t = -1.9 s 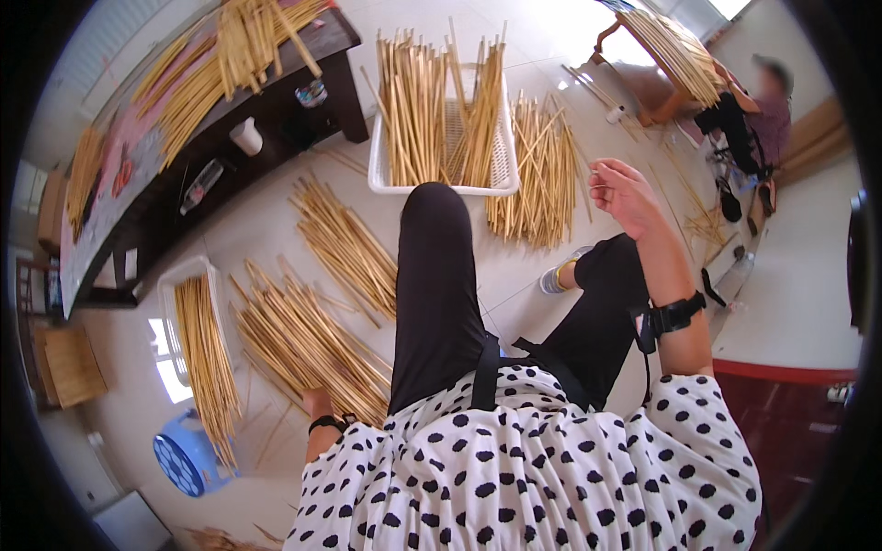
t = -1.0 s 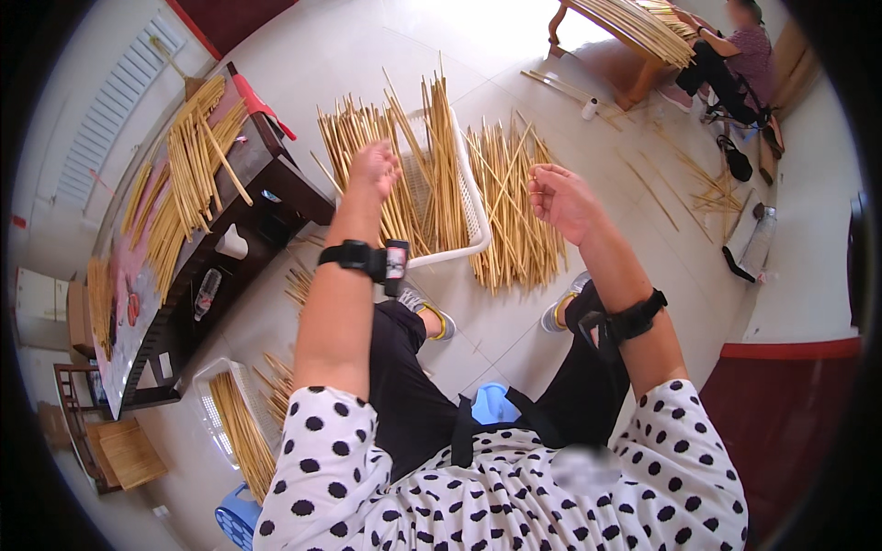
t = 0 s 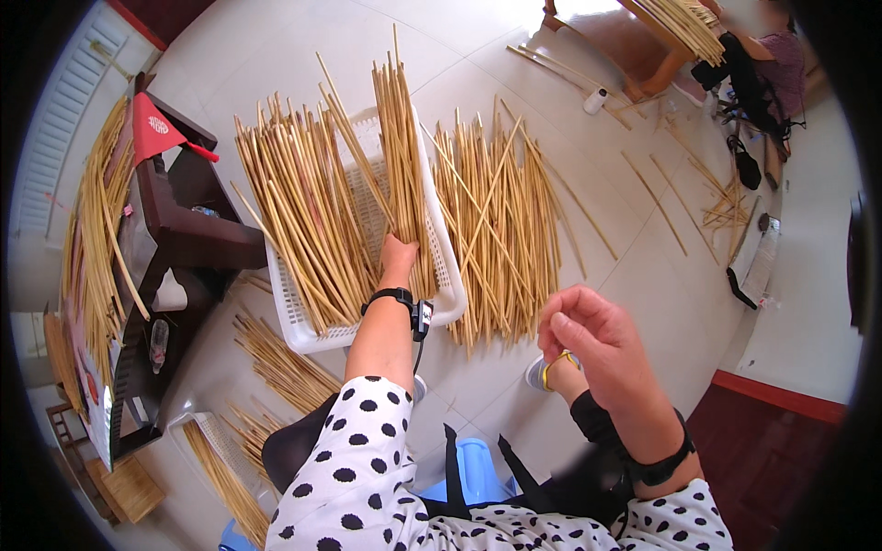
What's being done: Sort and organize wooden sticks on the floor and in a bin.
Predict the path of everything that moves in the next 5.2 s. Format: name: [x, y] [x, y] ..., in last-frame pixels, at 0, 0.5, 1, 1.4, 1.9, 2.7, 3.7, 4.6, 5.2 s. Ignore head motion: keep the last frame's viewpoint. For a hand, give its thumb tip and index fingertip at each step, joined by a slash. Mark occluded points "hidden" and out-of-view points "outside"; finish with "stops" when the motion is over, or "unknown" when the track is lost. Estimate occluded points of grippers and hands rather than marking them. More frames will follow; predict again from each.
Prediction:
bundle of wooden sticks: [400, 179] [390, 172] [385, 187] [555, 289] [566, 261] [579, 291] [621, 244] [654, 243] [650, 239]
pair of thin wooden sticks: hidden hidden hidden hidden hidden hidden [479, 323] [468, 272] [468, 251]
left hand: [417, 243]/[396, 238] [397, 236]/[392, 237] [410, 231]/[411, 233] [533, 370]/[533, 346] [531, 353]/[542, 335] [544, 355]/[563, 346] [490, 333]/[483, 308] [478, 296]/[479, 275] [492, 259]/[494, 245]
right hand: [557, 317]/[548, 318] [560, 312]/[548, 312] [560, 271]/[552, 274] [557, 273]/[519, 247] [567, 250]/[531, 240] [564, 278]/[537, 247] [597, 232]/[595, 214] [639, 230]/[635, 209] [638, 227]/[633, 206]

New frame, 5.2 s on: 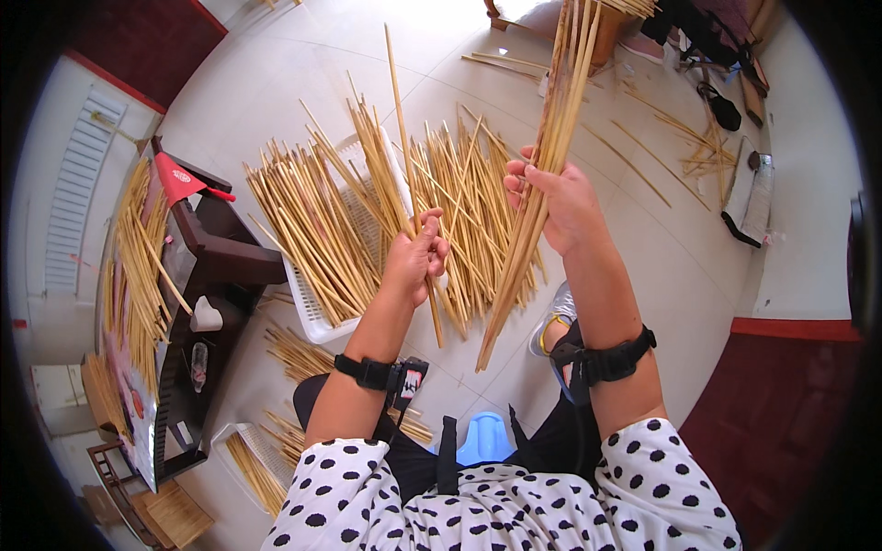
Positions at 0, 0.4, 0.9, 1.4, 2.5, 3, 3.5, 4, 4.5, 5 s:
bundle of wooden sticks: [543, 172] [509, 195] [496, 200] [522, 183] [489, 190] [494, 205] [491, 212] [478, 206] [472, 212] [464, 214]
pair of thin wooden sticks: [418, 220] [415, 229] [411, 244] [455, 268] hidden hidden hidden hidden hidden hidden
left hand: [434, 222]/[440, 214] [419, 246]/[438, 233] [419, 251]/[429, 236] [464, 277]/[466, 275] [468, 256]/[466, 259] [442, 248]/[458, 261] [460, 256]/[459, 262] [469, 266]/[468, 267] [475, 273]/[474, 266] [464, 268]/[460, 261]
right hand: [531, 167]/[529, 153] [496, 183]/[490, 173] [481, 189]/[478, 179] [509, 174]/[507, 161] [473, 195]/[465, 179] [483, 188]/[477, 180] [488, 181]/[473, 178] [475, 186]/[457, 182] stops

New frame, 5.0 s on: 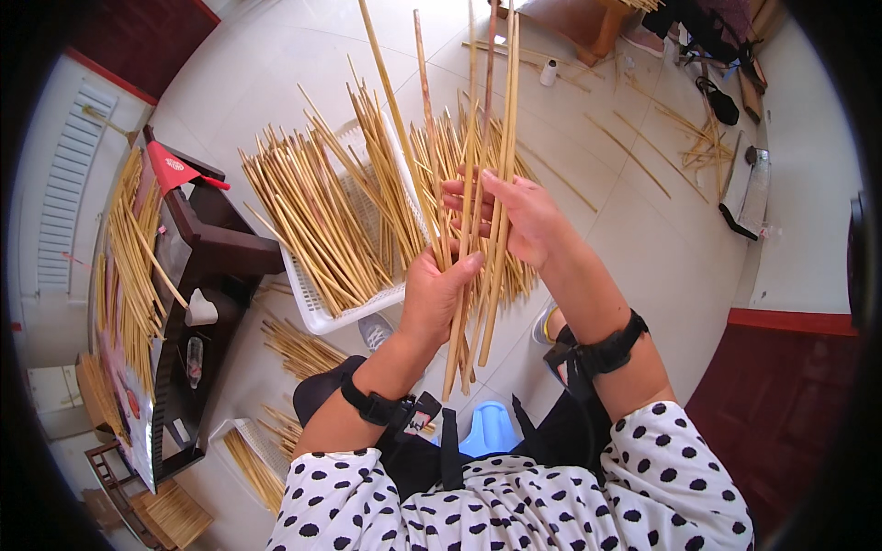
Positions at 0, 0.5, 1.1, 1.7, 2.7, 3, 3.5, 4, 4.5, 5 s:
bundle of wooden sticks: [477, 200] [465, 214] [470, 203] [479, 176] [437, 208] [439, 218] [444, 197] [482, 189] [475, 208] [481, 212]
left hand: [478, 255]/[473, 248] [468, 245]/[461, 245] [451, 230]/[447, 232] [488, 242]/[483, 243] [457, 246]/[455, 246] [454, 251]/[451, 250] [451, 220]/[463, 219] [471, 246]/[483, 243] [449, 239]/[471, 239] [455, 244]/[471, 242]
right hand: [487, 170]/[464, 173] [511, 172]/[499, 169] [538, 156]/[528, 151] [520, 157]/[502, 161] [508, 162]/[497, 163] [522, 155]/[510, 156] [518, 161]/[503, 160] [482, 169]/[463, 174] [491, 164]/[472, 166] [492, 166]/[471, 168]

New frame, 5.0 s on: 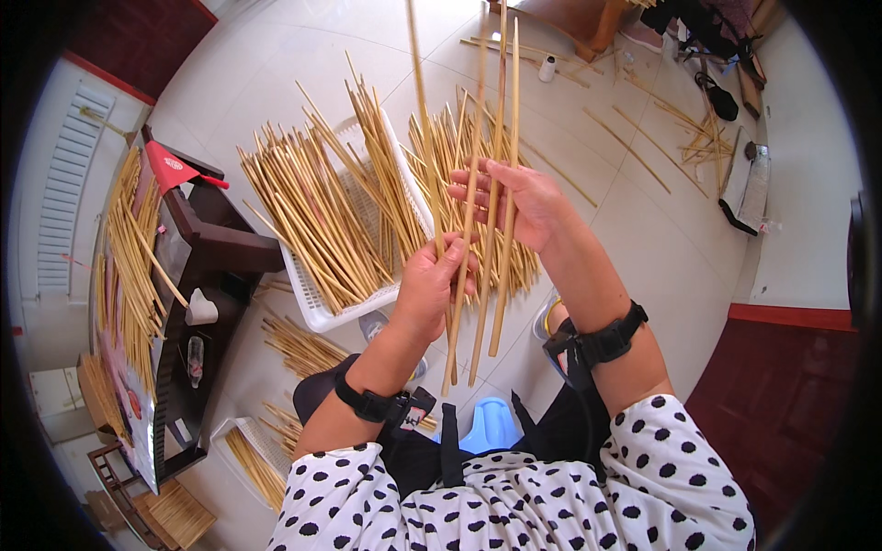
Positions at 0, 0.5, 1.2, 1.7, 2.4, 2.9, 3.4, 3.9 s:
bundle of wooden sticks: [481, 207] [482, 200] [494, 212] [496, 222] [524, 220] [510, 211] [500, 189] [457, 179]
left hand: [455, 239]/[471, 237] [466, 250]/[492, 256] [500, 282]/[512, 278] [483, 263]/[514, 277] [498, 280]/[519, 291] [500, 268]/[523, 271] [516, 281]/[530, 277] [454, 336]/[472, 328]
right hand: [491, 160]/[470, 163] [478, 174]/[465, 171] [490, 161]/[483, 156] [488, 162]/[479, 156] [523, 138]/[513, 134] [492, 157]/[483, 152] [487, 171]/[477, 162] [406, 221]/[392, 207]

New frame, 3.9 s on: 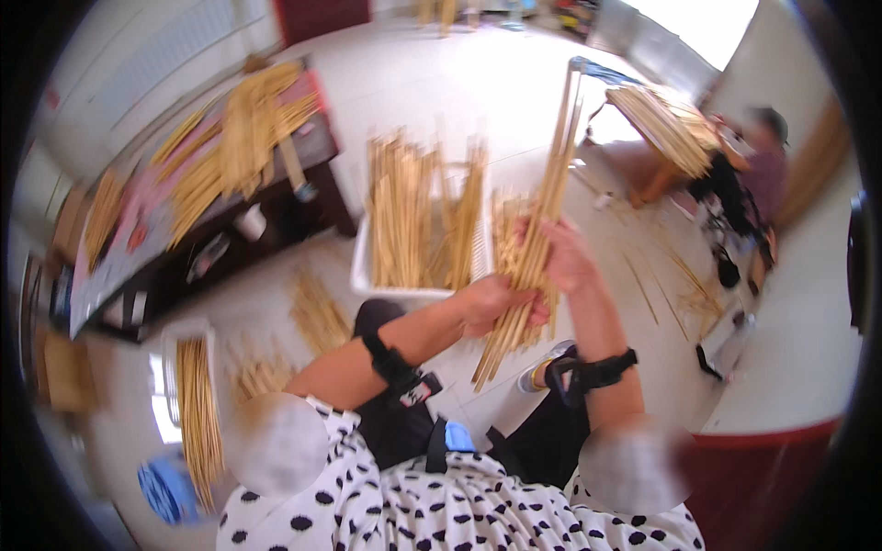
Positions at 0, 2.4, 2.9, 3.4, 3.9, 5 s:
bundle of wooden sticks: [537, 234] [309, 418] hidden hidden hidden hidden
left hand: [536, 292]/[542, 297] [295, 473]/[291, 470] [281, 362]/[277, 359] [301, 286]/[300, 276] [441, 196]/[440, 185] [471, 263]/[454, 255]
right hand: [540, 217]/[531, 209] [493, 279]/[484, 298] [707, 530]/outside [727, 548]/outside [534, 275]/[536, 263] [553, 263]/[554, 253]

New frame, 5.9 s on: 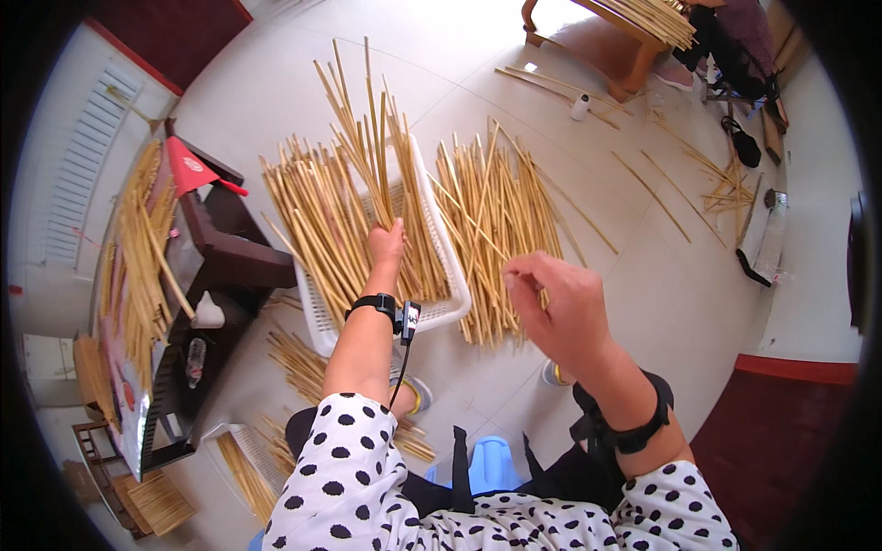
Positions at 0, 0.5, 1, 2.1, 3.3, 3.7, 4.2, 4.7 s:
bundle of wooden sticks: [375, 172] [443, 244] [513, 267] [509, 281] [594, 242] [598, 242] [576, 244] [538, 252]
left hand: [396, 220]/[397, 227] [469, 299]/[481, 277] [514, 344]/[526, 331] [497, 322]/[515, 317] [487, 310]/[492, 313] [475, 270]/[477, 267] [482, 264]/[498, 266] [509, 316]/[525, 327]
right hand: [516, 280]/[515, 276] [512, 255]/[505, 246] [523, 249]/[495, 255] [521, 257]/[502, 255] [600, 222]/[591, 211] [612, 219]/[602, 208] [575, 226]/[567, 217] [524, 240]/[522, 233]

